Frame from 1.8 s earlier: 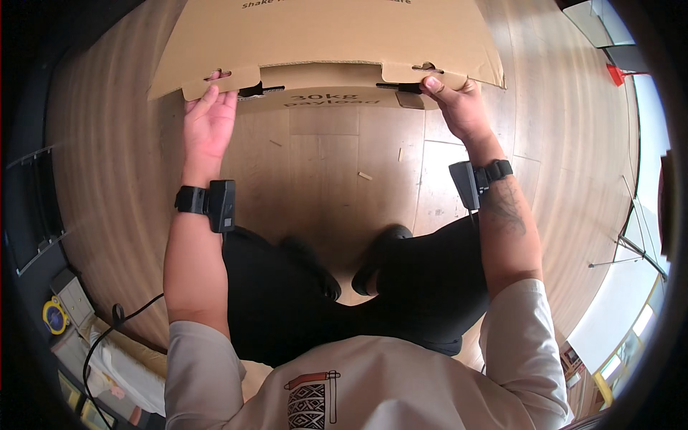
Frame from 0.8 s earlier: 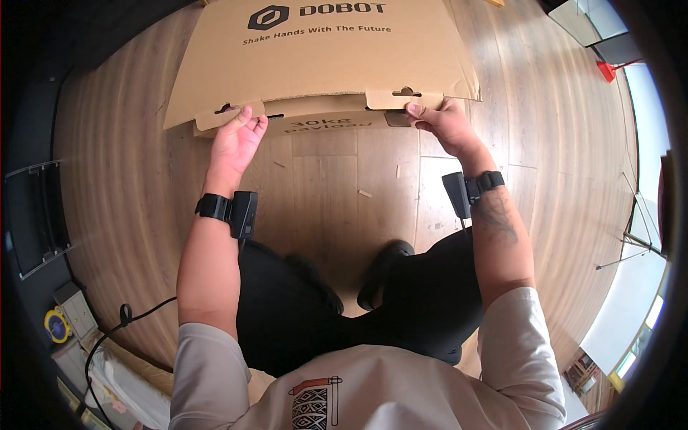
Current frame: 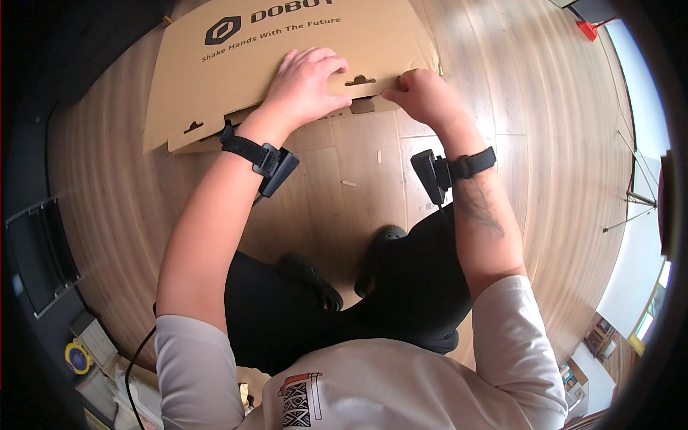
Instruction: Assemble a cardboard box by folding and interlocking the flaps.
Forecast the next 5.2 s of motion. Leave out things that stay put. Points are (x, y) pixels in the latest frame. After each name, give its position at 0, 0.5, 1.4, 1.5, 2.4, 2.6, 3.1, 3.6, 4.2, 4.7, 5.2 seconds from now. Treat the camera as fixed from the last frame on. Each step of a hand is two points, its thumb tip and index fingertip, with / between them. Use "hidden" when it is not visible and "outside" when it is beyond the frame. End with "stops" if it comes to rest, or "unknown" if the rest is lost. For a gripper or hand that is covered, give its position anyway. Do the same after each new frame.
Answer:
left hand: (342, 101)/(341, 69) (338, 94)/(345, 60) (338, 80)/(361, 58) (338, 81)/(360, 59) (329, 76)/(361, 57) (332, 76)/(363, 56) (348, 78)/(362, 54) (358, 74)/(364, 45) (357, 73)/(367, 45) (323, 81)/(346, 54) (309, 83)/(333, 59)
right hand: (385, 93)/(407, 99) (410, 58)/(432, 54) (390, 70)/(418, 31) (380, 83)/(398, 30) (385, 73)/(388, 42) (386, 71)/(389, 41) (376, 76)/(388, 44) (393, 71)/(385, 50) (370, 69)/(379, 49) stops

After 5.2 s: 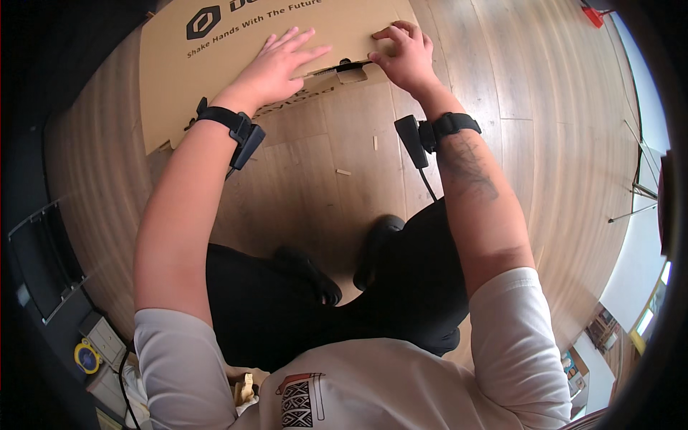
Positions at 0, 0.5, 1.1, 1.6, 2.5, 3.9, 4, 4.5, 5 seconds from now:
left hand: (302, 71)/(327, 45) (301, 72)/(322, 56) (286, 70)/(286, 61) (327, 91)/(337, 71) (320, 91)/(319, 77) (300, 60)/(302, 63) (299, 61)/(302, 64) (301, 64)/(304, 69) (302, 66)/(304, 71)
right hand: (372, 54)/(377, 35) (409, 31)/(410, 36) (407, 21)/(410, 27) (400, 15)/(399, 19) (402, 24)/(405, 40) (395, 32)/(405, 51) (395, 32)/(406, 51) (394, 30)/(407, 49) (385, 40)/(415, 26)

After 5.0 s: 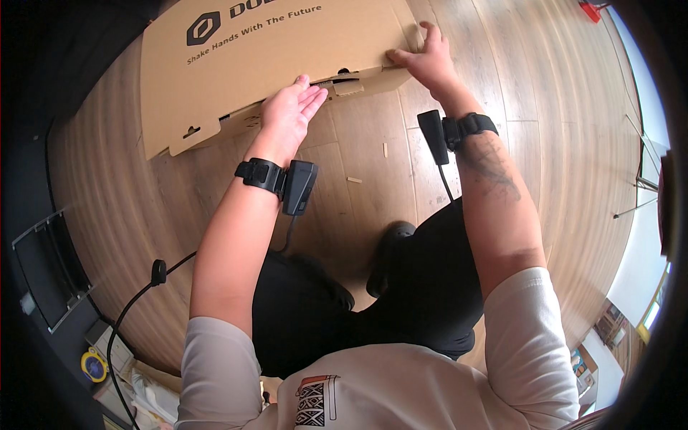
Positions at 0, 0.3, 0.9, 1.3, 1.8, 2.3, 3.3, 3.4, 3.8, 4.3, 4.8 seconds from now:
left hand: (305, 77)/(307, 82) (304, 76)/(307, 81) (304, 75)/(307, 81) (305, 74)/(307, 80) (307, 72)/(308, 80) (317, 77)/(311, 99) (325, 77)/(353, 54) (329, 75)/(357, 54) (317, 72)/(350, 53) (321, 71)/(351, 58) (321, 72)/(333, 52)
right hand: (389, 48)/(419, 32) (373, 79)/(389, 26) (375, 70)/(391, 29) (377, 70)/(394, 36) (369, 67)/(394, 30) (369, 70)/(395, 31) (369, 74)/(394, 34) stops

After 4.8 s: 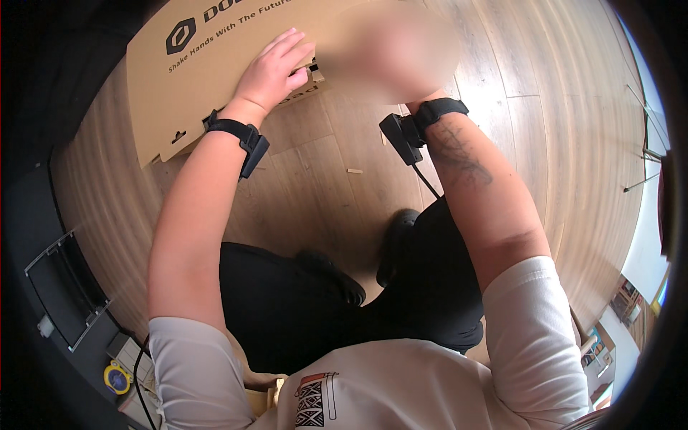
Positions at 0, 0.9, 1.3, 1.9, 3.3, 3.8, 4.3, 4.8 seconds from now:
brown DOBOT cardboard box: (258, 56) (255, 57) (256, 54) (254, 53) (237, 72) (242, 69) (237, 72) (244, 68)
left hand: (301, 66)/(310, 44) (302, 65)/(315, 45) (305, 73)/(326, 42) (270, 74)/(281, 36) (186, 147)/(186, 142) (194, 150)/(187, 143) (193, 152)/(182, 141) (211, 145)/(186, 151)
right hand: (346, 59)/(369, 21) (344, 54)/(369, 20) (340, 52)/(368, 14) (344, 51)/(372, 11) (352, 34)/(385, 1) unknown

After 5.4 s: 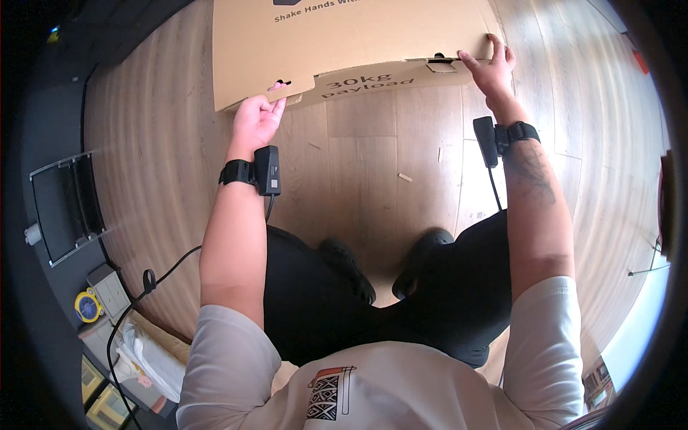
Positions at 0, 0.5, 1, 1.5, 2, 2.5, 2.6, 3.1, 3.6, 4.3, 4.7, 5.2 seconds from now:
brown DOBOT cardboard box: (354, 43) (354, 42) (355, 40) (361, 38) (372, 51) (376, 53) (378, 50) (380, 44) (377, 45) stops
left hand: (269, 104)/(268, 83) (278, 92)/(267, 90) (273, 90)/(257, 78) (293, 109)/(291, 97) (328, 127)/(317, 119) (333, 120)/(325, 114) (335, 120)/(326, 113) (323, 108)/(324, 111) (314, 102)/(310, 68) (319, 92)/(323, 67) stops

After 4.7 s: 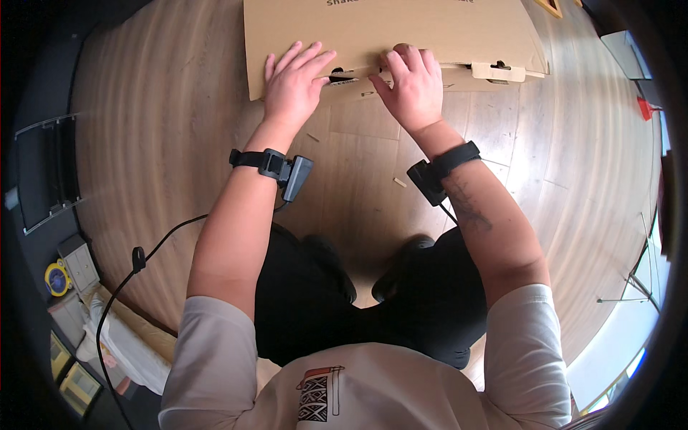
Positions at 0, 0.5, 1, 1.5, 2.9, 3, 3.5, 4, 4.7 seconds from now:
left hand: (324, 76)/(331, 52) (323, 80)/(331, 54) (329, 79)/(329, 55) (334, 76)/(325, 55) (349, 71)/(361, 37) (349, 72)/(363, 37) (305, 84)/(313, 51) (303, 79)/(311, 60) (278, 67)/(277, 38)
right hand: (380, 78)/(386, 62) (380, 70)/(381, 52) (379, 71)/(382, 59) (377, 72)/(382, 62) (369, 63)/(376, 57) (368, 65)/(376, 55) (371, 63)/(377, 59) stops

